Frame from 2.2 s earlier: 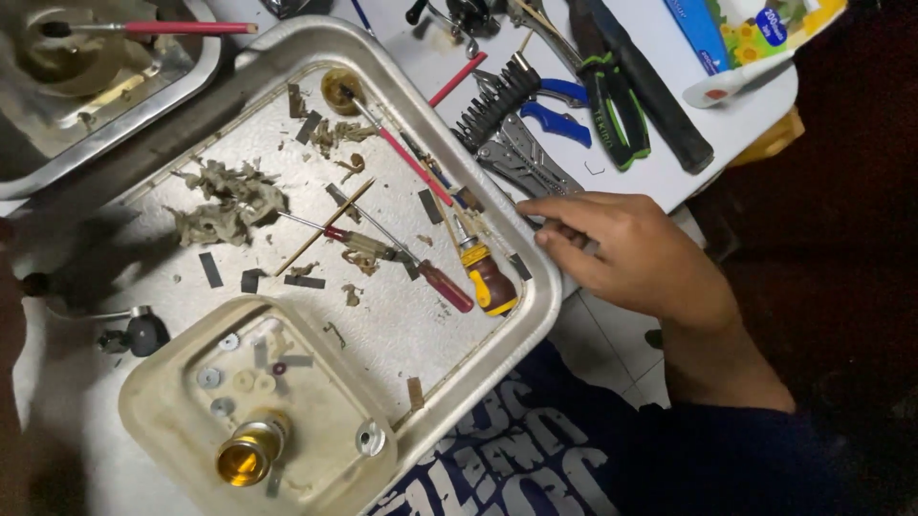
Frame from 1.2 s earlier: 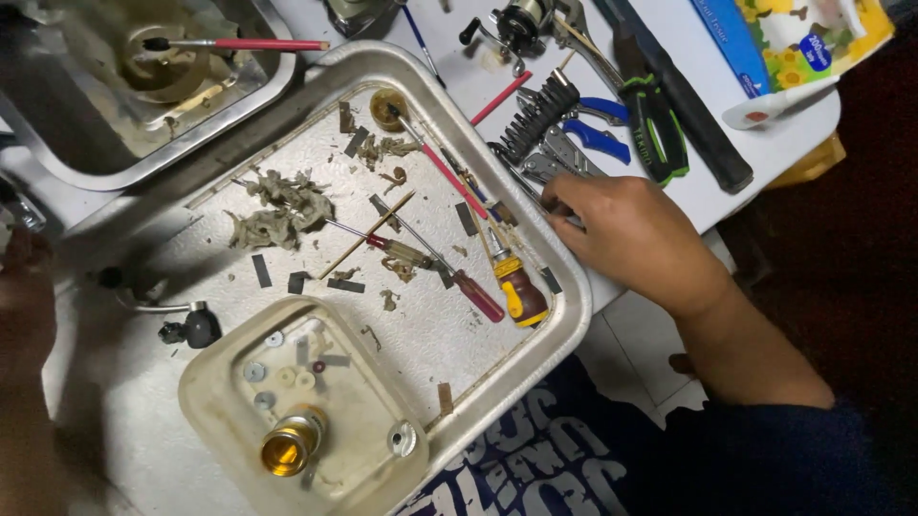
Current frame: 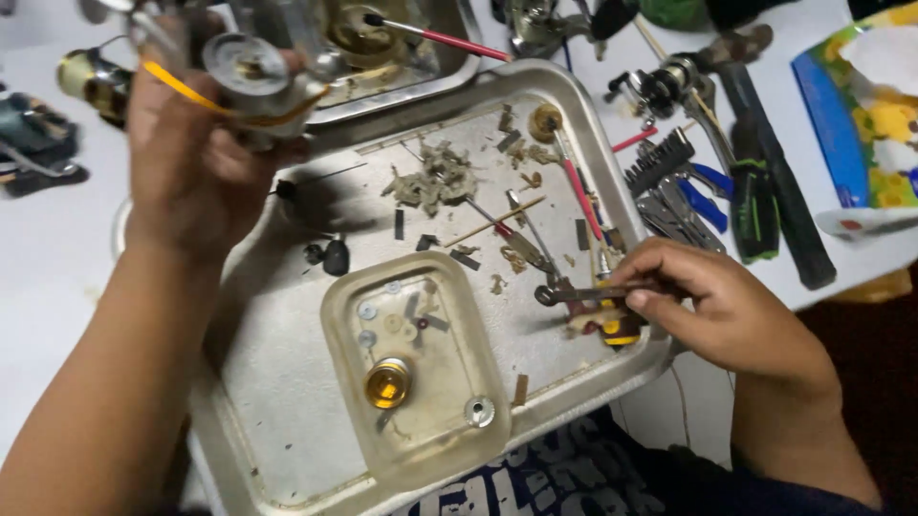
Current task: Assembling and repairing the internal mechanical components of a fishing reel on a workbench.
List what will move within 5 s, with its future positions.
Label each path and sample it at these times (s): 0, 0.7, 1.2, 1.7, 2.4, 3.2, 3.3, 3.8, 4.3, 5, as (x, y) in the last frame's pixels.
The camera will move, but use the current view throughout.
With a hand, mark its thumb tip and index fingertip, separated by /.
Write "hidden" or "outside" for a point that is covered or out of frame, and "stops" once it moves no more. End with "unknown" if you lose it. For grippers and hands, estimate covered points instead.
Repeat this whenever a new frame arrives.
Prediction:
silver fishing reel with gold bail: (241, 79) (323, 122) (341, 166) (358, 195) (340, 174) (360, 208) (358, 200) (339, 167) (354, 210) (342, 174)
small metal wrench: (591, 294) (440, 92) (397, 139) (406, 167) (396, 159) (401, 184) (399, 177) (392, 165) (400, 191) (399, 168)
left hand: (207, 81)/(203, 27) (287, 132)/(303, 76) (311, 167)/(345, 118) (345, 211)/(369, 150) (329, 194)/(344, 127) (342, 217)/(373, 171) (344, 209)/(365, 161) (340, 193)/(337, 123) (342, 211)/(366, 172) (335, 197)/(337, 128)
right hand: (632, 295)/(607, 286) (475, 110)/(448, 79) (422, 144)/(397, 117) (425, 170)/(389, 152) (422, 160)/(380, 144) (411, 180)/(395, 170) (420, 170)/(395, 156) (430, 165)/(390, 149) (420, 187)/(396, 178) (439, 165)/(395, 152)

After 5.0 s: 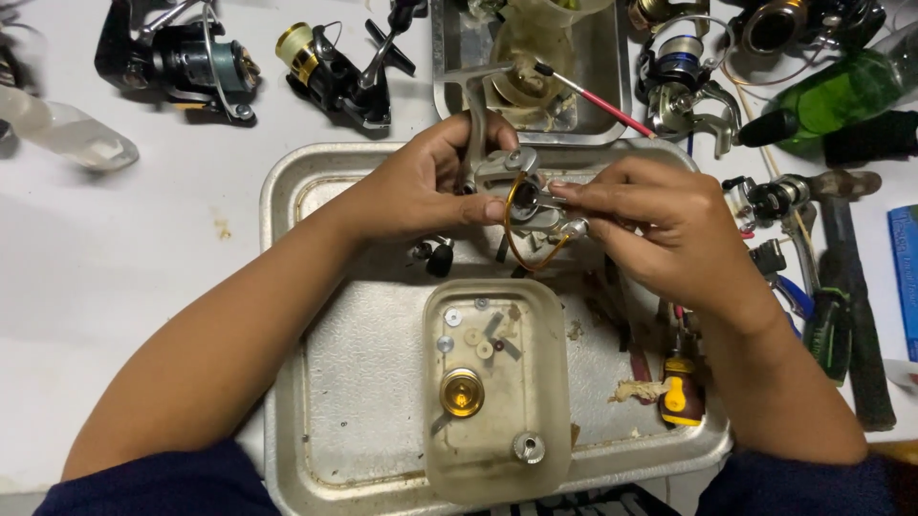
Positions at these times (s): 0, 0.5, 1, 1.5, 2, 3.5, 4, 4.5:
silver fishing reel with gold bail: (509, 193) (511, 202) (510, 216) (512, 200) (511, 230) (512, 209) (514, 199) (509, 221)
small metal wrench: (556, 202) (561, 206) (560, 209) (565, 208) (553, 226) (562, 209) (563, 211) (555, 223)
left hand: (502, 211)/(515, 153) (506, 219)/(519, 163) (505, 219)/(524, 179) (507, 228)/(518, 165) (507, 213)/(529, 202) (501, 201)/(518, 172) (503, 208)/(518, 166) (500, 202)/(517, 182)
right hand: (588, 210)/(559, 188) (575, 210)/(556, 186) (583, 207)/(569, 191) (592, 213)/(563, 189) (567, 228)/(555, 211) (579, 213)/(567, 192) (593, 219)/(559, 195) (571, 230)/(551, 208)

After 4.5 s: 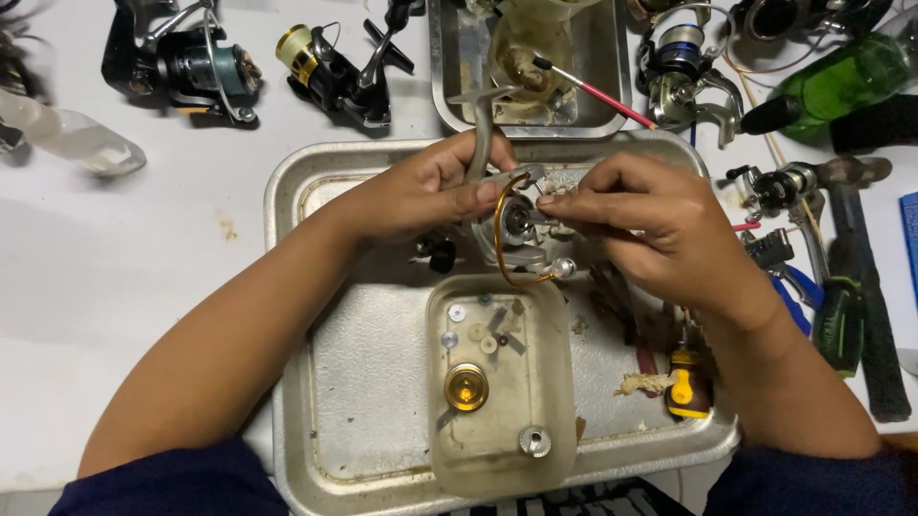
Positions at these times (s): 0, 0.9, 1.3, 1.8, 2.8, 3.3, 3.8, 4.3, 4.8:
silver fishing reel with gold bail: (506, 215) (505, 206) (506, 197) (506, 196) (504, 229) (502, 243) (509, 237) (497, 180) (515, 170)
small metal wrench: (552, 216) (556, 205) (559, 208) (555, 208) (551, 240) (546, 250) (563, 240) (702, 190) (651, 290)
left hand: (497, 197)/(513, 177) (490, 202)/(513, 165) (494, 208)/(512, 161) (492, 190)/(506, 153) (493, 213)/(511, 188) (497, 224)/(517, 204) (500, 221)/(525, 199) (476, 141)/(500, 146) (512, 195)/(511, 141)
right hand: (569, 224)/(548, 201) (576, 212)/(555, 193) (597, 210)/(554, 196) (596, 218)/(555, 211) (564, 248)/(553, 249) (568, 253)/(543, 249) (572, 248)/(557, 235) (723, 208)/(705, 186) (648, 272)/(665, 216)

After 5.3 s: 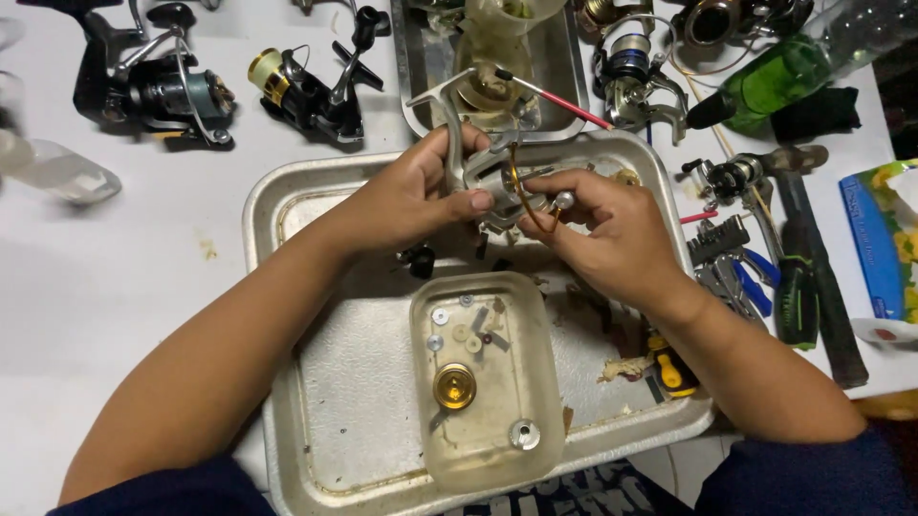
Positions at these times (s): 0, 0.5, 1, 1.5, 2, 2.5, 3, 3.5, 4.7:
silver fishing reel with gold bail: (495, 183) (505, 172) (508, 165) (506, 176) (510, 205) (506, 197) (510, 201) stops
left hand: (480, 204)/(486, 153) (484, 174)/(501, 130) (485, 159)/(518, 131) (486, 156)/(483, 170) (493, 173)/(522, 154) (487, 168)/(521, 150) (486, 168)/(517, 155) (480, 177)/(513, 163) (477, 175)/(499, 171)
right hand: (524, 217)/(525, 180) (530, 206)/(528, 194) (546, 206)/(577, 125) (571, 231)/(583, 197) (605, 216)/(592, 212) (647, 182)/(636, 169) (589, 203)/(578, 180) (571, 237)/(564, 249) (578, 193)/(569, 175)

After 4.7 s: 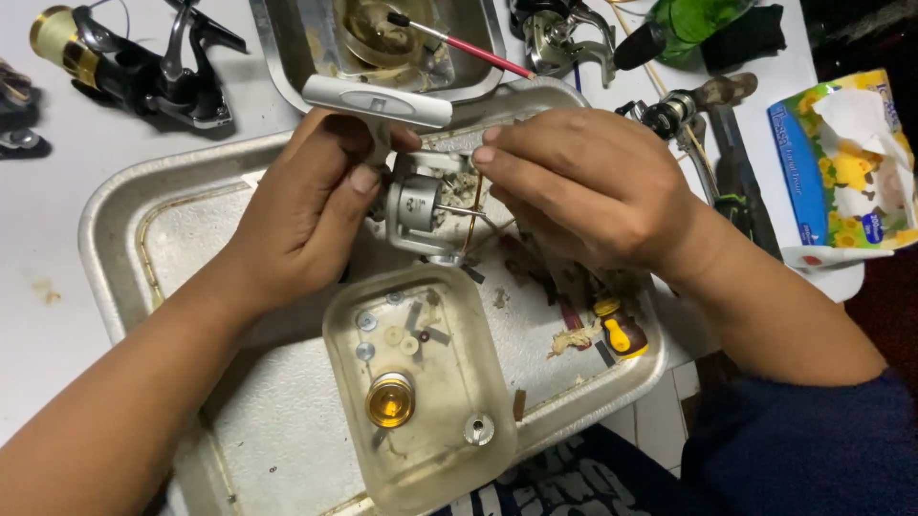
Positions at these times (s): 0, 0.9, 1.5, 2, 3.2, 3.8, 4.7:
silver fishing reel with gold bail: (416, 198) (376, 152) (357, 122) (352, 125) (377, 165) (377, 181) (375, 185)
small metal wrench: hidden (570, 247) (572, 231) (574, 182) (457, 202) (451, 211) (451, 215)
left hand: (366, 169)/(400, 155) (325, 122)/(356, 84) (322, 115)/(336, 74) (376, 178)/(346, 77) (423, 208)/(408, 117) (407, 205)/(414, 138) (415, 210)/(416, 149)
right hand: (495, 178)/(482, 156) (569, 237)/(575, 232) (584, 245)/(567, 205) (586, 199)/(568, 150) (454, 223)/(429, 176) (460, 233)/(430, 209) (447, 232)/(428, 215)

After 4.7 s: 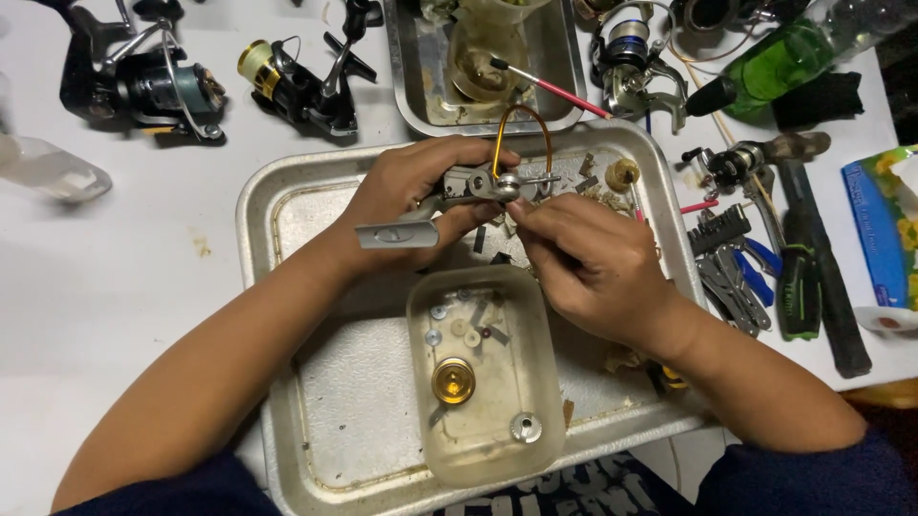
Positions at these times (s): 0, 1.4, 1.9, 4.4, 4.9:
silver fishing reel with gold bail: (470, 186) (392, 114) (394, 97) hidden hidden
small metal wrench: (528, 218) (636, 271) hidden hidden hidden
crumpled dirty tissue wad: (516, 208) (516, 208) (516, 208) (579, 208) (576, 218)
left hand: (499, 210)/(508, 160) (377, 74)/(402, 90) (373, 71)/(404, 77) unknown
right hand: (523, 232)/(511, 214) (644, 292)/(640, 260) (586, 213)/(564, 189) (601, 221)/(611, 218) (566, 246)/(598, 235)

